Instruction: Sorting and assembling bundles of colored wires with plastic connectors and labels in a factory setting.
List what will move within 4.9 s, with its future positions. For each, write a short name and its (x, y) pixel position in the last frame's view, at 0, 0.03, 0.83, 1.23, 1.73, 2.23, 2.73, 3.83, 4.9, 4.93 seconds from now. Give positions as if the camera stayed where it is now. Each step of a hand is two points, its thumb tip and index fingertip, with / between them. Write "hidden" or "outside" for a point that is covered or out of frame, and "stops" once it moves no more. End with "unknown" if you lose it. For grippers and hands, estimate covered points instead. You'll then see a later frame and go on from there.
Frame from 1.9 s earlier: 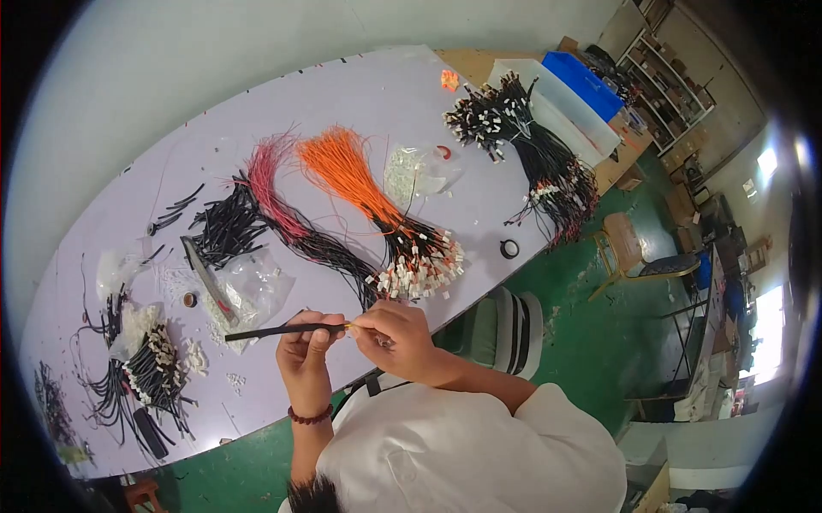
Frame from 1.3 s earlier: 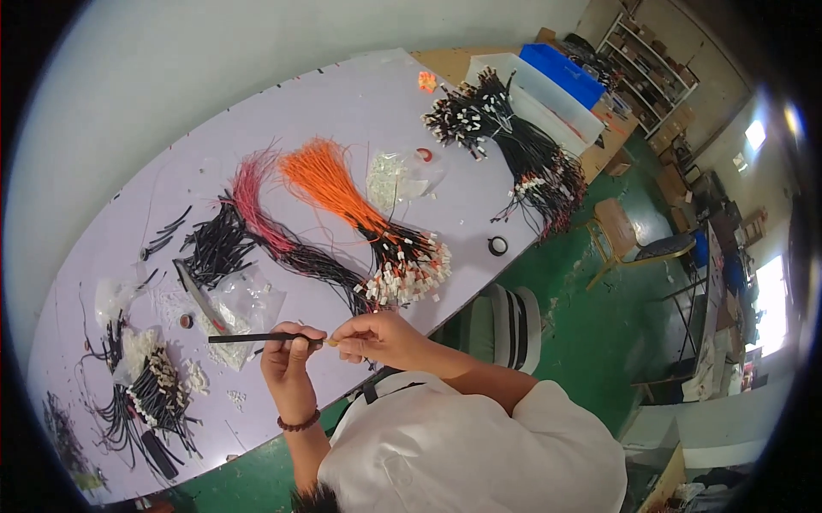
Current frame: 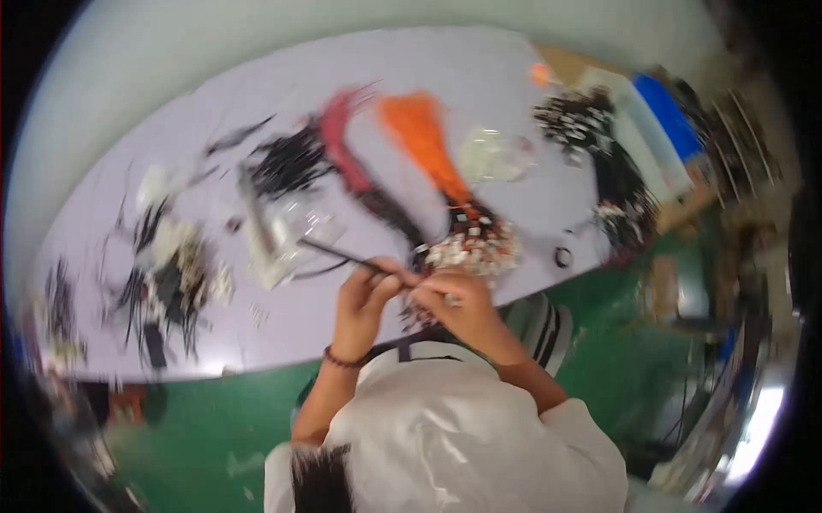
black tube sleeve: (349, 259) (353, 258) (330, 265) (342, 267) (356, 268) (366, 271) (384, 281) hidden (385, 311) (384, 311)
thin yellow wire set: hidden hidden (401, 287) (403, 290) (407, 289) (322, 251) (373, 270) (359, 306) stops
left hand: (394, 280)/(398, 271) (394, 278)/(398, 269) (366, 278)/(369, 261) (381, 283)/(383, 268) (390, 288)/(395, 275) (400, 294)/(407, 280) (409, 322)/(410, 316) (345, 303)/(348, 279) (347, 303)/(360, 303) (347, 302)/(359, 303)
right hand: (419, 296)/(423, 294) (420, 294)/(423, 291) (415, 291)/(408, 295) (406, 292)/(405, 285) (414, 290)/(406, 285) (421, 287)/(414, 280) (382, 288)/(381, 274) (375, 318)/(367, 312) (371, 313)/(373, 306) (370, 312)/(372, 307)

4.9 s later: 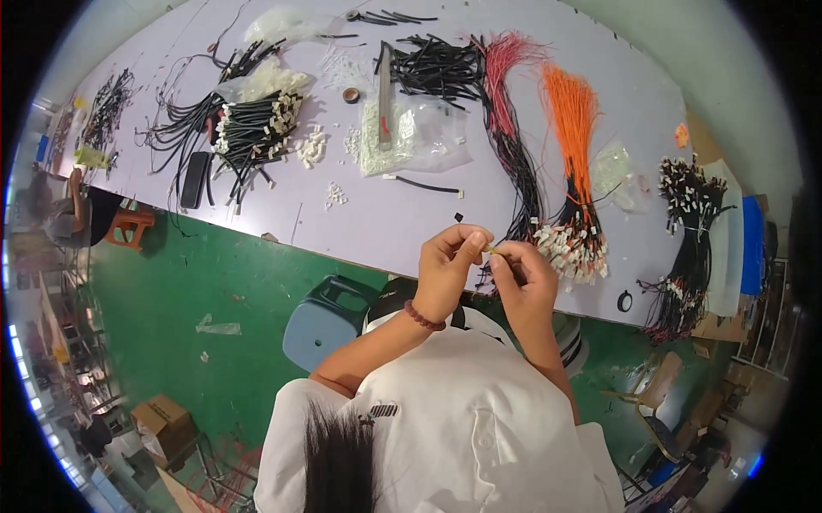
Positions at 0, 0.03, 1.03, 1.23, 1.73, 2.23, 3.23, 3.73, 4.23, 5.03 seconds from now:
black tube sleeve: (511, 263) (509, 262) hidden hidden hidden hidden hidden (495, 283) (505, 283) (468, 272)
thin yellow wire set: (491, 249) (489, 248) hidden hidden (470, 206) (463, 240) (440, 266) (457, 274) (474, 280) (433, 275)
white plastic connector: hidden hidden hidden hidden (393, 168) (452, 224) (415, 266) (437, 266) (464, 281) (428, 277)
left hand: (481, 235)/(489, 242) (480, 234)/(487, 241) (326, 178)/(324, 171) (320, 159)/(314, 155) (383, 173)/(382, 171) (443, 234)/(461, 219) (397, 258)/(416, 271) (426, 261)/(424, 269) (455, 286)/(444, 277) (415, 280)/(424, 271)
right hand: (497, 257)/(501, 252) (495, 256)/(499, 252) (509, 229)/(509, 232) (494, 228)/(495, 230) (476, 214)/(475, 216) (466, 246)/(466, 250) (450, 273)/(454, 276) (471, 279)/(478, 279) (482, 280)/(485, 280) (442, 275)/(446, 274)

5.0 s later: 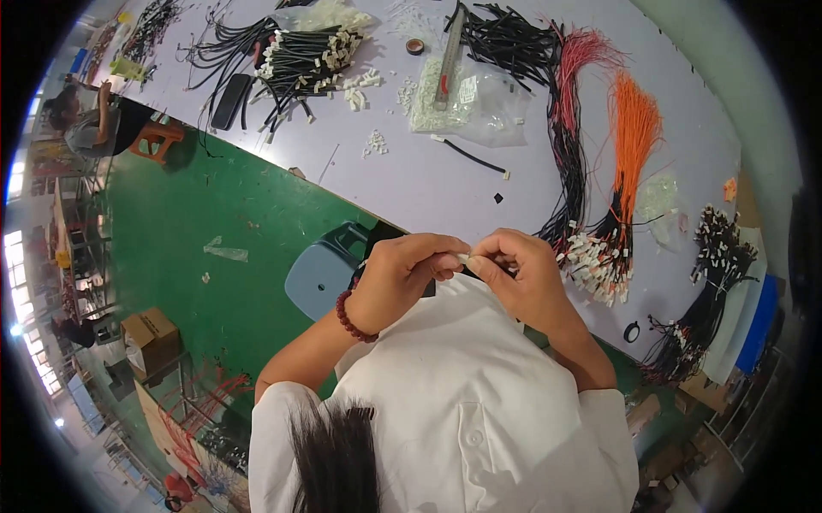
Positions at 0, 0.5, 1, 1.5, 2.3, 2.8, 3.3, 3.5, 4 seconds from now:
black tube sleeve: (505, 264) (373, 178) (341, 169) (328, 162) (325, 136) (324, 148) (323, 161) (322, 157) (319, 149)
thin yellow wire set: (467, 258) (376, 191) (358, 183) hidden hidden hidden hidden hidden hidden
white plastic connector: (461, 258) (361, 185) (344, 179) (332, 177) (332, 151) (325, 157) (329, 168) (333, 160) (323, 157)
tiny white locking clip: hidden hidden hidden hidden (345, 141) (329, 152) (341, 160) (345, 156) (336, 161)
left hand: (446, 257)/(458, 250) (359, 191)/(372, 181) (342, 187)/(355, 183) (330, 181)/(341, 178) (327, 152)/(343, 153) (323, 157)/(338, 158) (330, 166)/(344, 166) (332, 158)/(347, 160) (322, 160)/(335, 161)
right hand: (477, 261)/(481, 260) (385, 197)/(387, 189) (373, 176)/(376, 166) (393, 151)/(399, 145) (351, 144)/(354, 135) (336, 159)/(335, 146) (346, 163)/(352, 152) (348, 159)/(354, 151) (340, 170)/(337, 150)

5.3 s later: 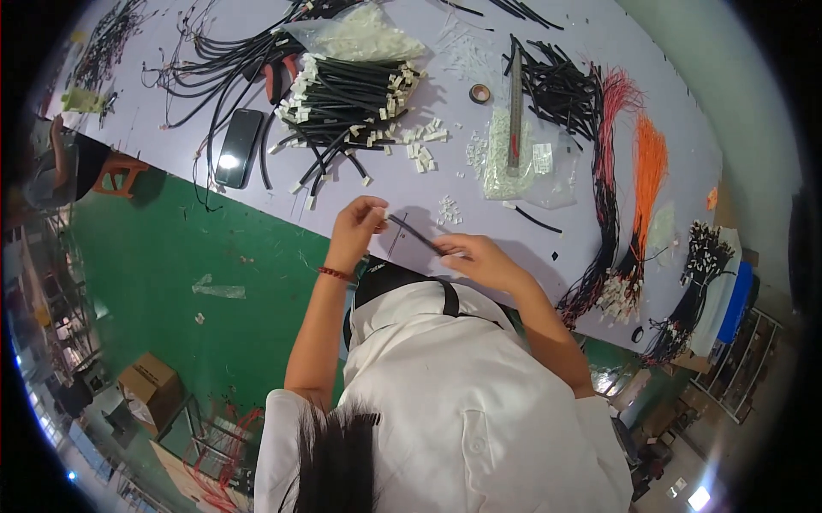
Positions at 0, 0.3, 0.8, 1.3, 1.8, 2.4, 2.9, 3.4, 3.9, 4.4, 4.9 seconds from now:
black tube sleeve: (416, 235) (386, 221) (384, 211) stops
white plastic connector: (384, 214) (358, 192) (351, 186) stops
large handful of white connectors: (424, 144) (424, 144) (412, 155) (419, 148) (471, 135) (469, 161) (466, 196) (508, 239) (459, 272) (516, 244) (555, 257)
small handful of white connectors: hidden hidden hidden hidden (431, 155) (421, 145) (420, 136) (417, 196) (430, 205) (446, 215) (502, 242)
left hand: (381, 213)/(385, 209) (364, 197)/(361, 187) (353, 197)/(348, 182) (403, 182)/(399, 157) (416, 181)/(409, 147) (438, 150)/(439, 133) (421, 119)/(430, 119) (420, 203)/(424, 190) (418, 197)/(424, 183) (449, 204)/(456, 210) (496, 215)/(518, 222)
right hand: (447, 259)/(441, 241) (417, 172)/(426, 131) (399, 168)/(404, 149) (409, 151)/(410, 141) (468, 118)/(465, 114) (463, 148)/(459, 153) (456, 200)/(454, 190) (500, 227)/(496, 236) (447, 278)/(453, 268) (506, 227)/(500, 226) (548, 232)/(537, 228)

